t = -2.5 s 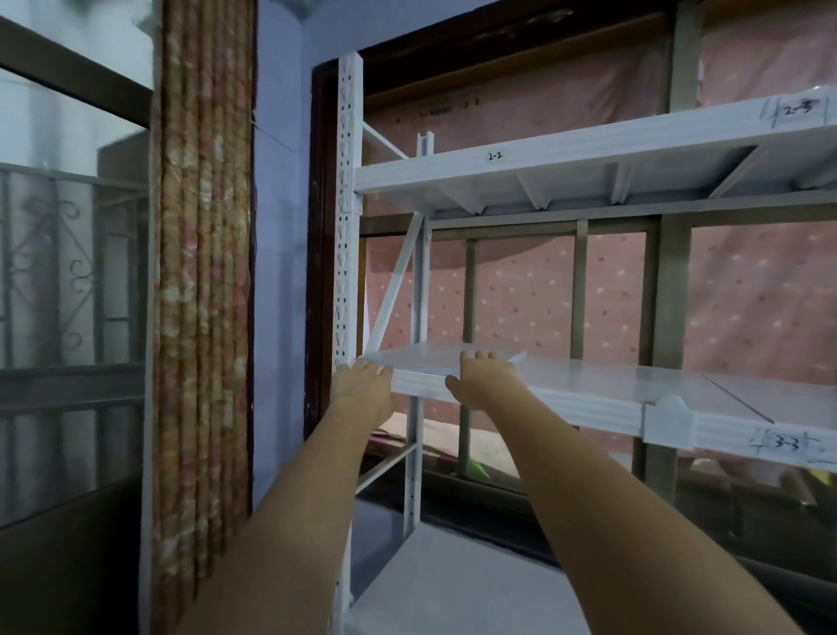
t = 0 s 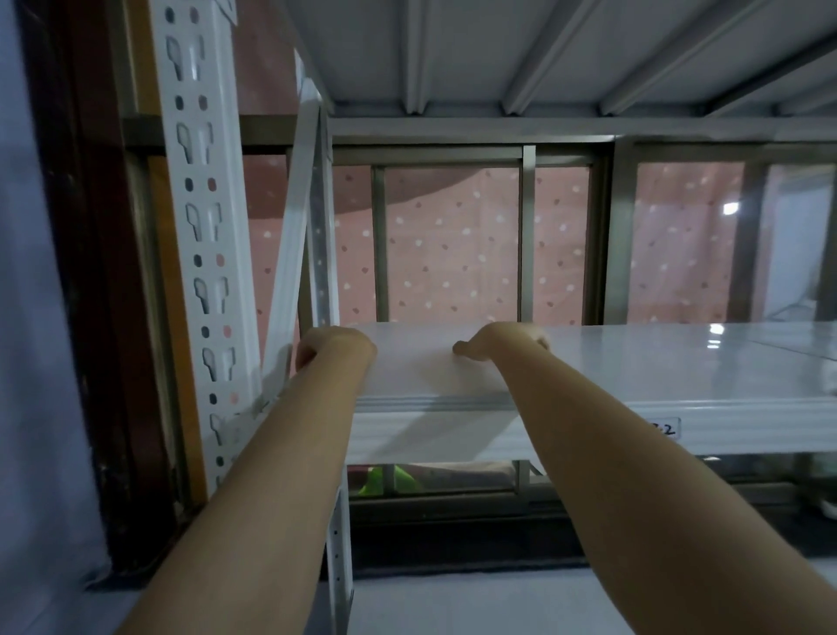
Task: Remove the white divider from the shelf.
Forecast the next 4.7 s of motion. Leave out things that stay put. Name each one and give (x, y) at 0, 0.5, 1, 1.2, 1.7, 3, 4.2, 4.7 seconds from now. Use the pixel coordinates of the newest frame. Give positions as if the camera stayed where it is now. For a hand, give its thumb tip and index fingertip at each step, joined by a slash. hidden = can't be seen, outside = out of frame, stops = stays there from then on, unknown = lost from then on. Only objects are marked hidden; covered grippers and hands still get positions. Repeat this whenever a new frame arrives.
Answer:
white translucent divider panel: hidden (431, 360) (429, 327) (447, 306) (492, 296) outside hidden hidden

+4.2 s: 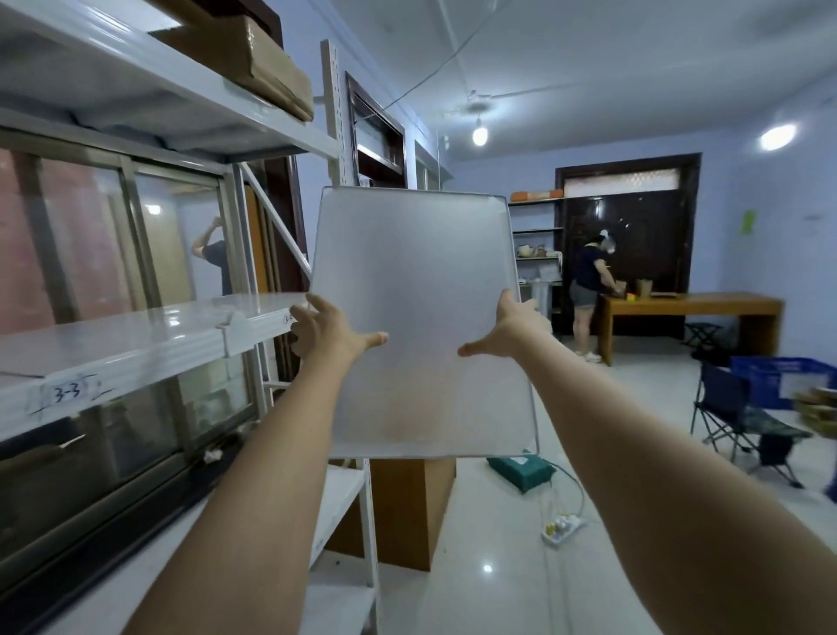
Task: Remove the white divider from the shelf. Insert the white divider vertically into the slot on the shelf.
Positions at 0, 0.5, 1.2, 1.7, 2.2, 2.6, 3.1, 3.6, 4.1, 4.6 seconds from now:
white translucent divider panel: (418, 323) (451, 304) (437, 304) (434, 296) (431, 292) (411, 292) (369, 282) (345, 278) (336, 271) (338, 274)
left hand: (385, 333)/(302, 290) (429, 313)/(366, 288) (420, 313)/(378, 295) (420, 304)/(383, 290) (421, 301)/(385, 289) (403, 303)/(371, 293) (361, 295)/(325, 282) (334, 293)/(300, 279) (319, 289)/(293, 263) (318, 279)/(293, 256)
right hand: (455, 351)/(507, 299) (481, 322)/(513, 287) (463, 322)/(482, 293) (457, 312)/(473, 285) (452, 305)/(459, 277) (433, 305)/(435, 278) (392, 297)/(392, 269) (368, 296)/(367, 268) (358, 288)/(355, 267) (357, 286)/(352, 273)

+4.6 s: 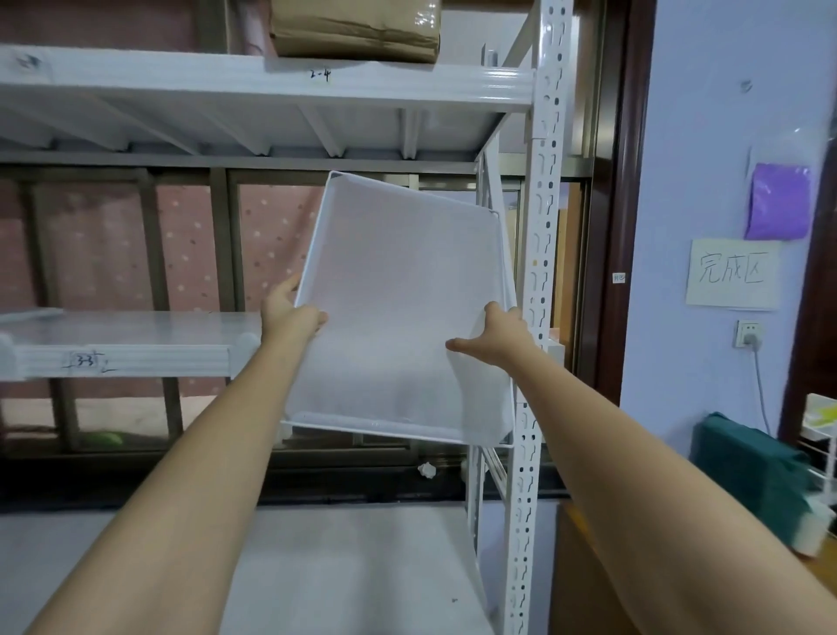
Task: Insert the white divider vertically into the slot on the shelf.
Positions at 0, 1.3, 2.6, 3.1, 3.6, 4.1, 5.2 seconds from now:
white translucent divider panel: (405, 312) (418, 288) (457, 273) (483, 245) (471, 238) (455, 239) (457, 242)
left hand: (322, 315)/(301, 276) (361, 276)/(346, 238) (468, 249)/(422, 167) (502, 183)/(483, 102) (494, 185)/(479, 119) (475, 186)/(461, 138) (478, 186)/(471, 155)
right hand: (447, 340)/(486, 316) (425, 401)/(389, 330) (435, 355)/(443, 268) (462, 290)/(486, 211) (454, 278)/(472, 208) (439, 269)/(455, 209) (444, 280)/(457, 218)

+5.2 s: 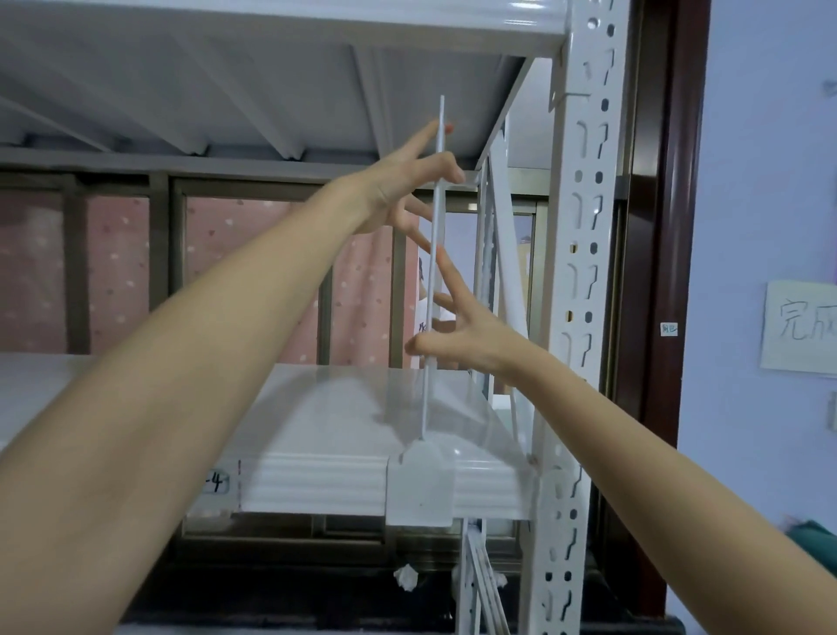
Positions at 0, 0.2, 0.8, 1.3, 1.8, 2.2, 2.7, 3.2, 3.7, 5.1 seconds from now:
white translucent divider panel: (432, 275) (427, 277) (437, 285) (431, 289) (428, 282) (436, 279) (436, 280) (435, 291) (434, 289) (376, 275)
left hand: (466, 177)/(460, 133) (461, 174)/(453, 138) (462, 174)/(453, 136) (450, 170)/(440, 131) (431, 177)/(417, 131) (445, 173)/(427, 129) (464, 190)/(432, 134) (459, 193)/(440, 133) (456, 356)/(440, 288) (362, 512)/(352, 446)
right hand: (405, 339)/(433, 234) (399, 362)/(428, 252) (405, 367)/(421, 256) (408, 362)/(417, 251) (401, 374)/(402, 261) (405, 385)/(408, 268) (407, 404)/(416, 283) (402, 402)/(423, 286) (413, 489)/(418, 378) (397, 522)/(407, 433)

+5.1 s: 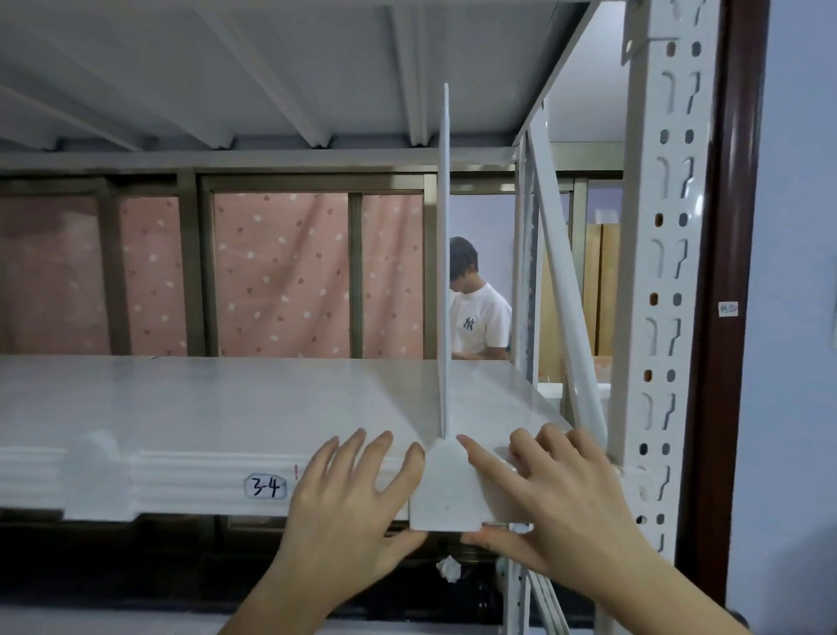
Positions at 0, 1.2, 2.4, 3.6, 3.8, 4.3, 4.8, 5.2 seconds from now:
left hand: (424, 517)/(410, 448) (330, 508)/(324, 456) (288, 526)/(285, 446) (191, 560)/(199, 466) outside/(99, 515) unknown
right hand: (466, 530)/(469, 432) (365, 520)/(381, 442) (313, 514)/(331, 439) (305, 577)/(339, 465) outside/(261, 527) unknown

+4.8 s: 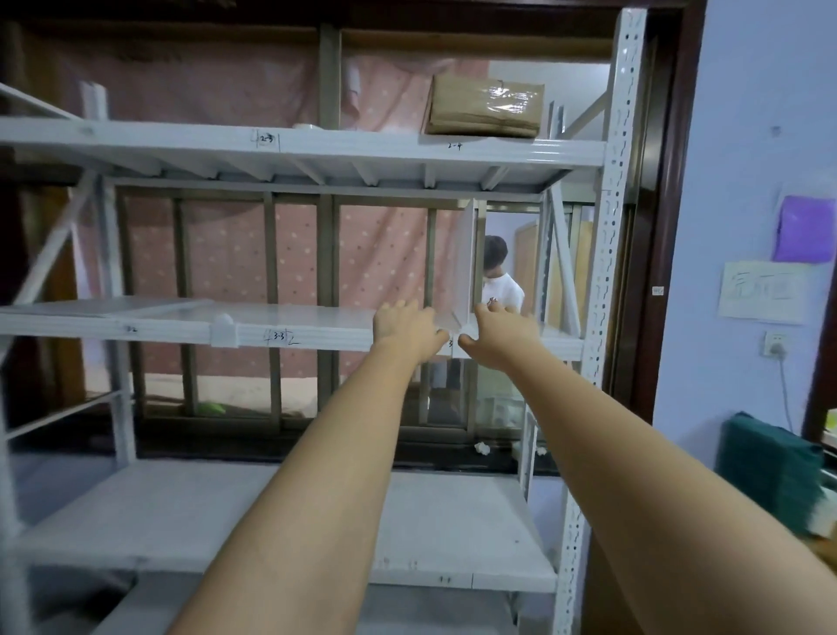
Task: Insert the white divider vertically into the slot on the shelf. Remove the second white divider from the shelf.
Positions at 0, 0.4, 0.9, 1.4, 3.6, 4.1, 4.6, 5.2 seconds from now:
white translucent divider panel: (111, 306) (111, 306) (111, 306) (111, 306) (111, 306) (111, 306) (129, 313) (129, 311)
left hand: (440, 323)/(424, 309) (319, 341)/(298, 329) (52, 364)/(27, 345) outside unknown
right hand: (460, 330)/(478, 308) (335, 342)/(352, 317) (109, 358)/(138, 329) (15, 373)/(47, 346) unknown

